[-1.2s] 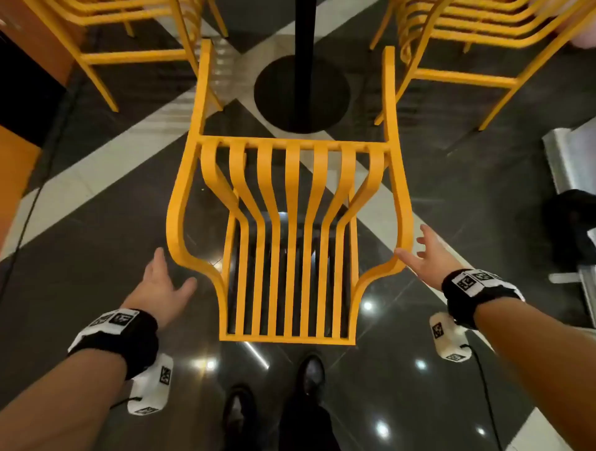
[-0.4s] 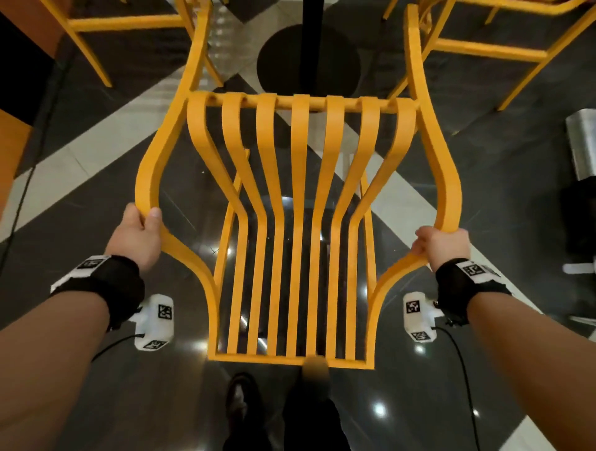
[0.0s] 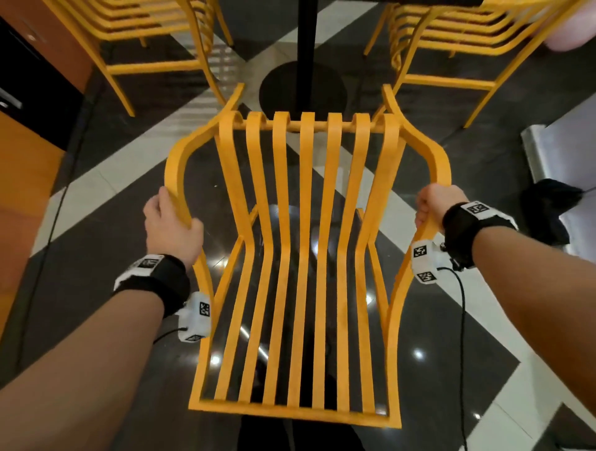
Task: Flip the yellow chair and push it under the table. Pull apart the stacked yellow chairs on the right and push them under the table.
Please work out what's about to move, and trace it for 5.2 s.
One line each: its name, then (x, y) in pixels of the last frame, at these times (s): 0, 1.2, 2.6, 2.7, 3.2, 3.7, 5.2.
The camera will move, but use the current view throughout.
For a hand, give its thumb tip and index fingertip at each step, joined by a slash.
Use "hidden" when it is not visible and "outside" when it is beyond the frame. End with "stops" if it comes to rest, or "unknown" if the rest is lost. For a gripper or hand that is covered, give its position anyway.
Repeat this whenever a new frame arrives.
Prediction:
yellow slatted armchair: (305, 246) (309, 257) (309, 163) (309, 157) (294, 120) (277, 58) (267, 160)
left hand: (194, 219)/(167, 193) (237, 376)/(239, 387) (228, 203)/(212, 200) (229, 190)/(212, 185) (221, 146)/(207, 149) (218, 78)/(204, 86) unknown
right hand: (423, 202)/(423, 203) (443, 172)/(444, 176) (403, 204)/(410, 216) (404, 188)/(409, 197) (395, 149)/(397, 153) (374, 83)/(380, 92) unknown

